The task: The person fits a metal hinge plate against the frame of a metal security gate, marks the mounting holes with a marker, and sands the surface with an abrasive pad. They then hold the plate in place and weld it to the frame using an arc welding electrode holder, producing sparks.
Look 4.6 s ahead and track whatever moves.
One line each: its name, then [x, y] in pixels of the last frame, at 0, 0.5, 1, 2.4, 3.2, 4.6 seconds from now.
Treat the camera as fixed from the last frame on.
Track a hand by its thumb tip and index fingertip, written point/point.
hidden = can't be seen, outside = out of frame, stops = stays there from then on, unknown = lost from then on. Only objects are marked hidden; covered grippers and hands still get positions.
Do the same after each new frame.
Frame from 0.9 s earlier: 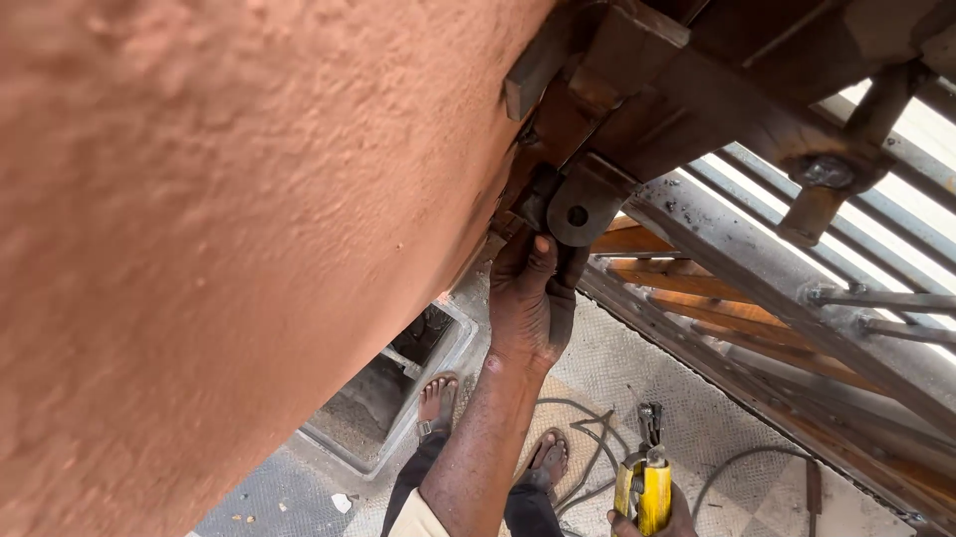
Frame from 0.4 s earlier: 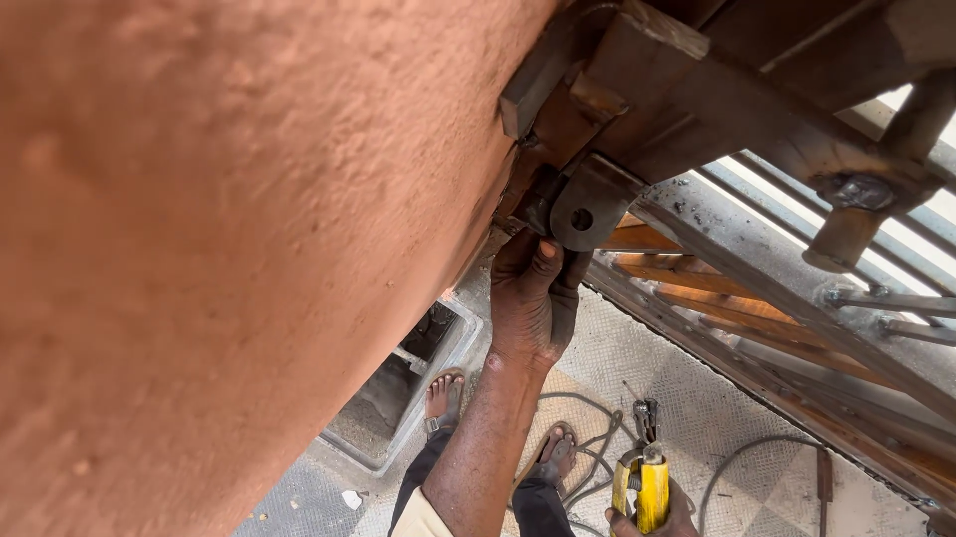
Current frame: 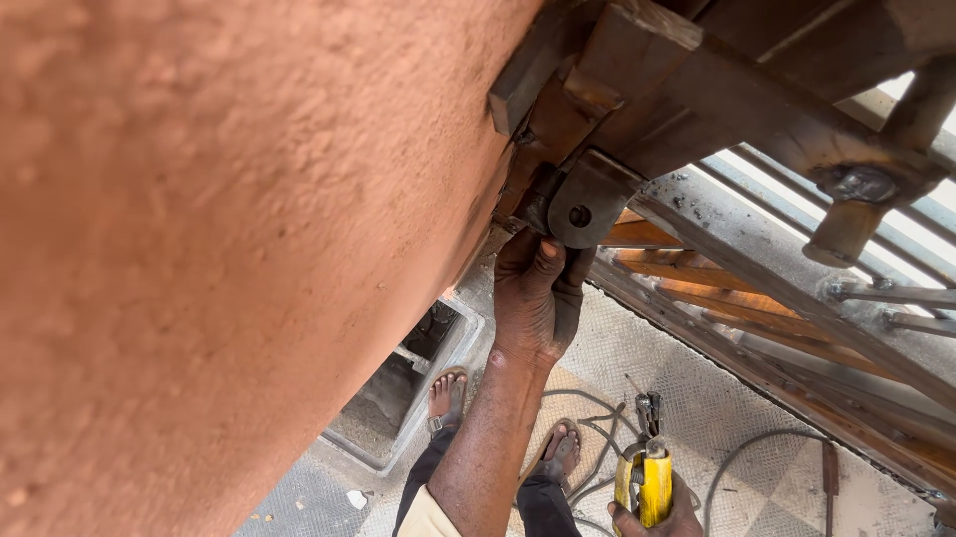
yellow welding electrode holder: [647, 468] [645, 466] [648, 464] [628, 303] [622, 285] [642, 292]
left hand: [549, 246]/[555, 222] [556, 245]/[560, 217] [554, 245]/[558, 220] [556, 249]/[556, 217] [570, 245]/[556, 216] [561, 235]/[568, 220]
right hand: [618, 501]/[664, 468] [617, 500]/[658, 466] [616, 496]/[663, 465] [627, 383]/[691, 285] [623, 376]/[689, 263] [606, 369]/[688, 266]

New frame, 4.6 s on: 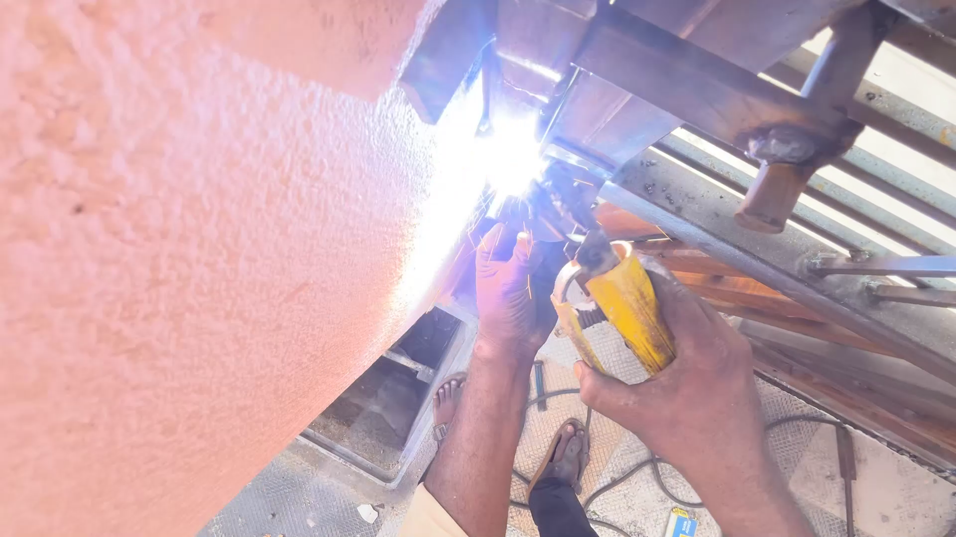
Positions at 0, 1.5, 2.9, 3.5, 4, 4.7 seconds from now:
yellow welding electrode holder: [612, 286] [599, 292] [685, 403] [704, 440] [710, 441] [732, 460]
left hand: [529, 236]/[536, 220] [529, 233]/[526, 213] [524, 248]/[509, 198] [528, 245]/[515, 199] [529, 247]/[529, 207] [541, 254]/[548, 240]
right hand: [585, 367]/[654, 257] [590, 372]/[647, 258] [651, 440]/[733, 387] [678, 481]/[752, 420] [680, 483]/[755, 422] [699, 509]/[773, 452]

